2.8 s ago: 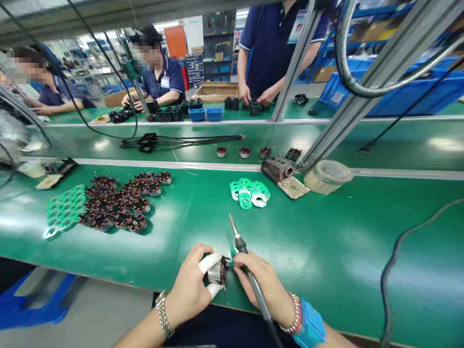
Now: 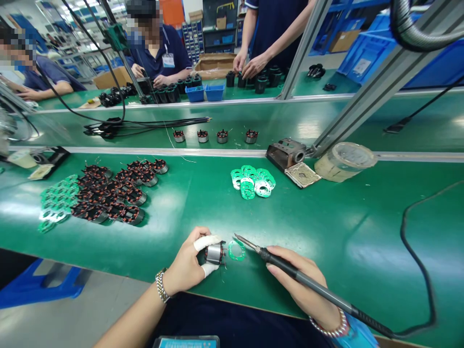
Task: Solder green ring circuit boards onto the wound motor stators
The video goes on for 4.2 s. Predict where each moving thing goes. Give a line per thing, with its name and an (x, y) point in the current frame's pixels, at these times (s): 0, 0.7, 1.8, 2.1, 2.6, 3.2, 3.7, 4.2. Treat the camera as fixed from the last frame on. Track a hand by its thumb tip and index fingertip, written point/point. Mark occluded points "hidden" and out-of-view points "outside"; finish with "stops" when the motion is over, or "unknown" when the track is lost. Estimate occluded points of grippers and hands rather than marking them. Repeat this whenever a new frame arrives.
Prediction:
soldering iron: (301, 277) (296, 276) (297, 267) (282, 258) (259, 259) (253, 262) stops
wound motor stator: (215, 252) (229, 250) (232, 254) (231, 254) (226, 253) stops
green ring circuit board: (237, 250) (254, 257) (260, 257) (254, 258) (236, 253) stops
left hand: (214, 260)/(222, 239) (231, 265)/(231, 236) (234, 271)/(232, 238) (241, 276)/(232, 239) (237, 265)/(233, 236) (235, 264)/(233, 236) (233, 264)/(233, 237) (230, 263)/(233, 237)
right hand: (269, 261)/(262, 252) (268, 251)/(267, 244) (260, 251)/(264, 234) (257, 267)/(260, 243) (233, 261)/(235, 237) (231, 258)/(231, 242) stops

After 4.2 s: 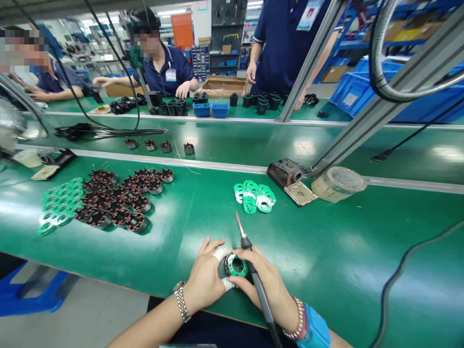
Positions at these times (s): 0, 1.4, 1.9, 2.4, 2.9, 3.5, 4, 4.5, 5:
soldering iron: (256, 277) (277, 297) (275, 284) (271, 286) (262, 282) (256, 272) (278, 286) (298, 302) (297, 302)
left hand: (232, 277)/(235, 250) (239, 275)/(237, 249) (242, 275)/(240, 251) (234, 290)/(229, 244) (230, 261)/(228, 262) (232, 264)/(228, 263) (231, 258)/(226, 260) stops
right hand: (234, 271)/(235, 256) (260, 280)/(255, 273) (249, 278)/(253, 257) (245, 282)/(247, 255) (246, 279)/(239, 261) (239, 257)/(234, 250) (256, 266)/(251, 270) (269, 283)/(258, 279) (269, 280)/(258, 280)

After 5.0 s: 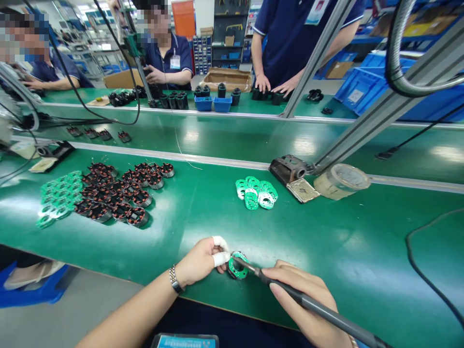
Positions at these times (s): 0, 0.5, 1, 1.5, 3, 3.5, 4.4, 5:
soldering iron: (302, 298) (267, 277) (268, 279) (267, 281) (292, 295) (296, 300) (261, 273) (262, 274)
left hand: (234, 254)/(227, 255) (234, 254)/(228, 255) (236, 294)/(235, 297) (226, 292)/(222, 269) (230, 259)/(226, 264) (229, 260)/(225, 264) (227, 269)/(225, 268) (230, 270)/(229, 269)
right hand: (273, 276)/(261, 276) (245, 273)/(239, 257) (246, 270)/(240, 257) (246, 270)/(241, 257) (268, 279)/(256, 266) (267, 284)/(254, 282) (243, 268)/(234, 261) (244, 264)/(238, 251)

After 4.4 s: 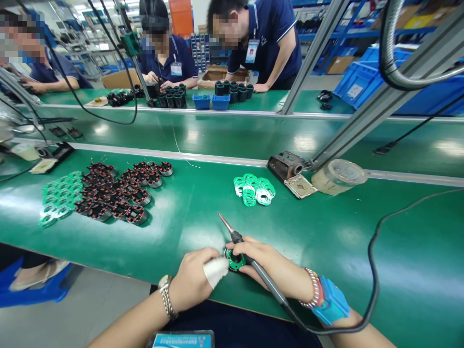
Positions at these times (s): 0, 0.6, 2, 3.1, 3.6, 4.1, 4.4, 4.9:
soldering iron: (257, 267) (258, 268) (261, 259) (280, 295) (282, 296) (254, 267) stops
left hand: (224, 264)/(223, 263) (227, 265)/(227, 264) (230, 255)/(225, 258) (223, 251)/(218, 253) (224, 251)/(219, 252) (224, 248)/(220, 248) (218, 253)/(222, 250) (217, 256)/(221, 249)
right hand: (240, 262)/(231, 256) (241, 259)/(235, 246) (242, 247)/(239, 241) (259, 275)/(244, 273) (263, 277)/(248, 273) (234, 261)/(232, 244) stops

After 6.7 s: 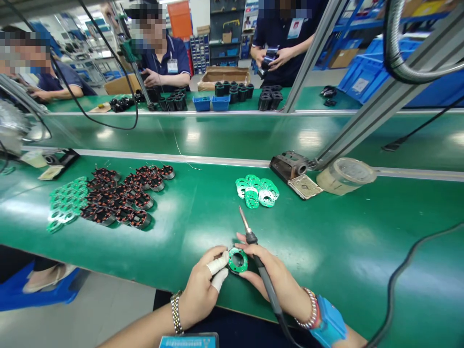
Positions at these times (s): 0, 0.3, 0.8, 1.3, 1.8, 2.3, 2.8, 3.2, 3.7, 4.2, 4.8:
soldering iron: (264, 274) (267, 267) (265, 271) (256, 271) (275, 213) (281, 225) (280, 248) (263, 270) (268, 282) (318, 298) (315, 289)
wound motor stator: (237, 261) (240, 254) (240, 257) (232, 255) (209, 183) stops
green ring circuit board: (238, 259) (241, 252) (241, 256) (233, 251) (209, 179) stops
wound motor stator: (167, 173) (167, 173) (167, 173) (167, 173) (167, 173) (167, 175) (207, 244) (209, 245) (224, 265) (227, 261) (228, 258)
green ring circuit board: hidden hidden hidden hidden (267, 199) (268, 210) (264, 234) (248, 254) (244, 256) (252, 256) (252, 256)
left hand: (224, 268)/(234, 255) (223, 263)/(226, 245) (225, 255)/(231, 254) (229, 267)/(229, 243) (210, 199)/(202, 175) (171, 178)/(172, 175) (207, 269)/(209, 227) (210, 261)/(205, 227) (229, 278)/(229, 251) (225, 267)/(237, 249) (226, 266)/(237, 249)
right hand: (243, 266)/(239, 249) (248, 259)/(242, 240) (245, 263)/(241, 245) (237, 261)/(235, 242) (264, 203)/(261, 193) (268, 217)/(265, 208) (263, 242)/(258, 229) (248, 258)/(243, 250) (251, 262)/(245, 261) (287, 276)/(276, 266) (280, 271)/(270, 270)

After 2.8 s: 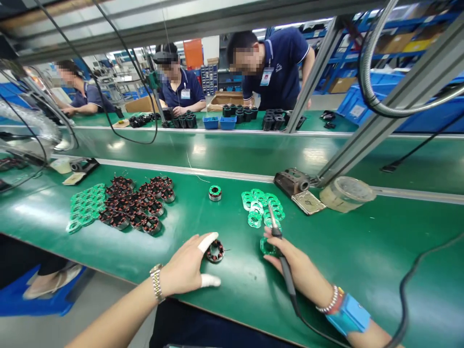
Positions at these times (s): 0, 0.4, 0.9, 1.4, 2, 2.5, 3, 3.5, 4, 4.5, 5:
soldering iron: (284, 260) (268, 280) (272, 291) (320, 308) (318, 300) (318, 300) (333, 298) (387, 228) (352, 268) (300, 284) (288, 273)
wound motor stator: (215, 251) (215, 254) (230, 273) (233, 269) (234, 266) (234, 266) (236, 267) (235, 268) (233, 265) (242, 265) (242, 265)
green ring circuit board: (268, 247) (253, 266) (249, 267) (256, 268) (256, 268) (256, 268) (256, 268) (256, 268) (256, 268) (268, 270) (264, 259)
left hand: (213, 278)/(216, 236) (215, 270)/(211, 237) (234, 288)/(235, 260) (230, 277)/(242, 259) (231, 276)/(243, 259) (231, 275)/(243, 258) (231, 275)/(243, 258) (229, 275)/(242, 257) (232, 277)/(240, 254) (241, 282)/(240, 251) (245, 283)/(241, 252)
right hand: (268, 253)/(263, 241) (253, 268)/(249, 260) (256, 270)/(250, 269) (291, 286)/(279, 276) (284, 282)/(275, 280) (284, 283)/(274, 281) (301, 283)/(291, 279) (368, 206)/(363, 201) (321, 239)/(314, 234) (270, 264)/(269, 253) (261, 262)/(262, 248)

